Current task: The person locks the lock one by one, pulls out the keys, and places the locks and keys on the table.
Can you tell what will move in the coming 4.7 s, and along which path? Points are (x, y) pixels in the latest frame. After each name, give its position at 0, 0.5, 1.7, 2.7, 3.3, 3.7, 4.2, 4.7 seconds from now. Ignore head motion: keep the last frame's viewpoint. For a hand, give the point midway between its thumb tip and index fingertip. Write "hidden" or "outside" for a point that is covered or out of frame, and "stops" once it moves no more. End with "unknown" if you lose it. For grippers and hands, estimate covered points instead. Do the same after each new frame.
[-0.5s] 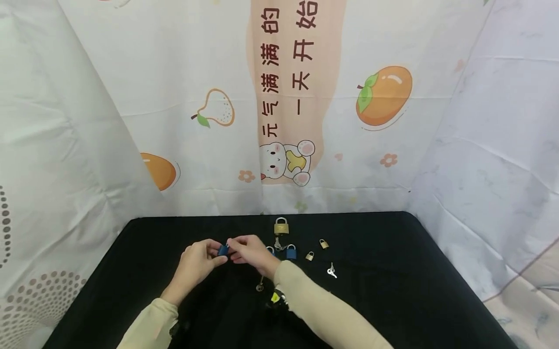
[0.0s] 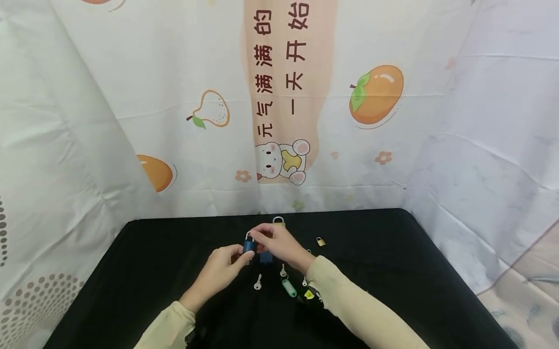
blue padlock: (249, 245) (257, 240) (256, 235) (257, 235) (255, 233) (254, 226) (255, 227) (264, 208)
left hand: (255, 258) (261, 252) (260, 245) (261, 247) (260, 245) (260, 239) (260, 240) (260, 255)
right hand: (254, 235) (264, 235) (265, 234) (264, 236) (265, 231) (259, 224) (257, 225) (267, 207)

